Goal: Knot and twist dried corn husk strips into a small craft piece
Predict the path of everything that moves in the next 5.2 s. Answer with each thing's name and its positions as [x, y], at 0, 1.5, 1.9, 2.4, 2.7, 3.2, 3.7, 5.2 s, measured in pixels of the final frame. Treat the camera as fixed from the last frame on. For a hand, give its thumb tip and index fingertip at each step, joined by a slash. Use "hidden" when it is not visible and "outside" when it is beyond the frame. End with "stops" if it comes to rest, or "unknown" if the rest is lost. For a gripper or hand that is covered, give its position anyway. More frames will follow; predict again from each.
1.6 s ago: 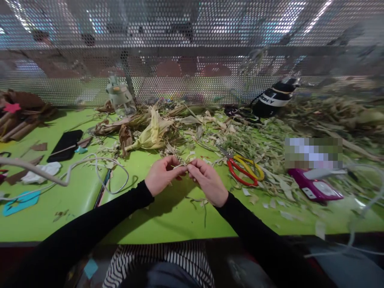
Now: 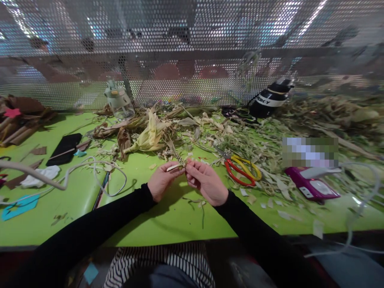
small knotted corn husk piece: [181, 166] [184, 164] [187, 162] [185, 163] [186, 165] [162, 154] [157, 152] [177, 149]
left hand: [187, 168]/[182, 167] [186, 167]/[184, 173] [187, 167]/[185, 173] [181, 164]/[178, 171] [184, 169]/[181, 177] [166, 153]/[162, 157] [159, 147]/[154, 151] [177, 148]/[175, 156]
right hand: [186, 165]/[189, 171] [185, 162]/[189, 165] [187, 161]/[191, 165] [189, 161]/[185, 161] [185, 165]/[186, 164] [219, 148]/[218, 146] [227, 167]/[230, 164] [204, 163]/[205, 160]

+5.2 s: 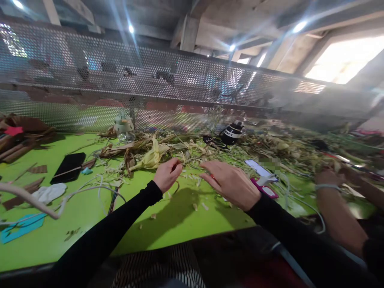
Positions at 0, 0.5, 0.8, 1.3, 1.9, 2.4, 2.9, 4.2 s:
small knotted corn husk piece: [181, 165] [180, 167] [180, 168] [177, 164] [183, 161] [179, 174] [179, 165] [179, 174]
left hand: [181, 164]/[180, 170] [181, 165]/[181, 171] [179, 170]/[179, 174] [176, 166]/[175, 171] [179, 160]/[179, 166] [176, 181]/[177, 182] [176, 164]/[176, 169] [178, 169]/[178, 171]
right hand: [202, 172]/[201, 171] [191, 165]/[192, 170] [187, 177]/[192, 186] [179, 176]/[187, 187] [186, 163]/[189, 176] [179, 173]/[189, 178] [179, 168]/[185, 177] [179, 172]/[185, 181]

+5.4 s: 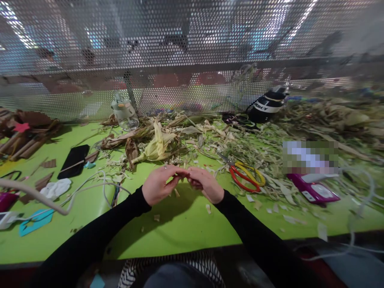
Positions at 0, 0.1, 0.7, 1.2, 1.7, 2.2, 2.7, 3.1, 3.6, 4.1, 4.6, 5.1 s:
small knotted corn husk piece: [183, 176] [183, 176] [184, 177] [179, 176] [176, 185] [174, 193] [173, 188] [171, 188] [171, 191] [171, 193] [175, 193] [179, 184]
left hand: [180, 177]/[188, 173] [180, 176]/[188, 173] [184, 176]/[185, 171] [181, 176]/[180, 167] [181, 182]/[182, 183] [169, 196]/[173, 197] [173, 194]/[172, 183] [174, 193]/[173, 194] [176, 192]/[172, 193] [177, 194]/[173, 192] [176, 195]/[176, 191] unknown
right hand: [187, 172]/[192, 180] [187, 172]/[192, 180] [180, 181]/[188, 181] [182, 180]/[184, 183] [180, 191]/[184, 194] [180, 201]/[182, 203] [177, 191]/[183, 193] [165, 181]/[169, 186] [177, 191]/[178, 192] [175, 196]/[178, 198] [180, 190]/[179, 193] [179, 190]/[176, 191]

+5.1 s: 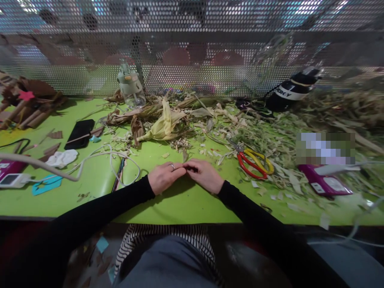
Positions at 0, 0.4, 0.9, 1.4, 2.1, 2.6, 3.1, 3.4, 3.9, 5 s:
small knotted corn husk piece: [185, 165] [183, 167] [184, 173] [188, 174] [190, 170] [193, 169] [203, 185] [200, 189] [197, 200] [189, 177]
thin corn husk strip: hidden hidden [189, 174] [192, 175] [195, 170] [197, 167] hidden hidden hidden hidden
right hand: [185, 170]/[181, 172] [187, 170]/[185, 172] [194, 178]/[194, 182] [197, 172]/[193, 173] [192, 181]/[197, 179] [201, 176]/[206, 184] [217, 179]/[221, 191] [209, 179]/[212, 194] [200, 197]/[215, 212] [195, 180]/[194, 182]

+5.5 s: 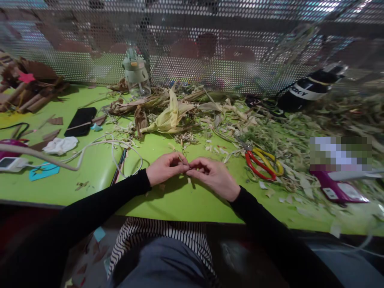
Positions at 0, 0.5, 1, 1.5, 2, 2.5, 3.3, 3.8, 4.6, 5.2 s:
left hand: [192, 167]/[186, 166] [193, 172]/[189, 171] [194, 175]/[189, 172] [192, 167]/[186, 166] [187, 169]/[187, 168] [183, 168]/[193, 162] [184, 168]/[191, 165] [187, 170]/[186, 170] stops
right hand: [186, 173]/[188, 169] [196, 165]/[198, 166] [208, 154]/[209, 147] [193, 166]/[193, 169] [191, 167]/[186, 166] [189, 168]/[188, 171] [188, 169]/[188, 170] [198, 168]/[199, 172] [201, 173]/[201, 173] [189, 173]/[188, 173]

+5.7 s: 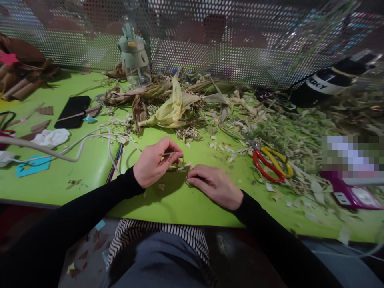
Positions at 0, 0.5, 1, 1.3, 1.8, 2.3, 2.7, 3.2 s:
small knotted corn husk piece: [181, 164] [203, 182] [197, 177] [205, 170] [203, 155] [205, 162] [201, 151] [188, 139]
left hand: [181, 153]/[178, 153] [191, 162]/[187, 171] [190, 150]/[185, 161] [201, 168]/[201, 155] [201, 161]/[189, 148] [210, 173]/[201, 162] [209, 154]/[198, 149] [195, 140]/[190, 135]
right hand: [188, 178]/[188, 182] [219, 169]/[218, 174] [207, 166]/[209, 171] [225, 159]/[226, 165] [219, 155]/[217, 148] [205, 149]/[206, 154] [261, 158]/[256, 156] [277, 156]/[278, 151]

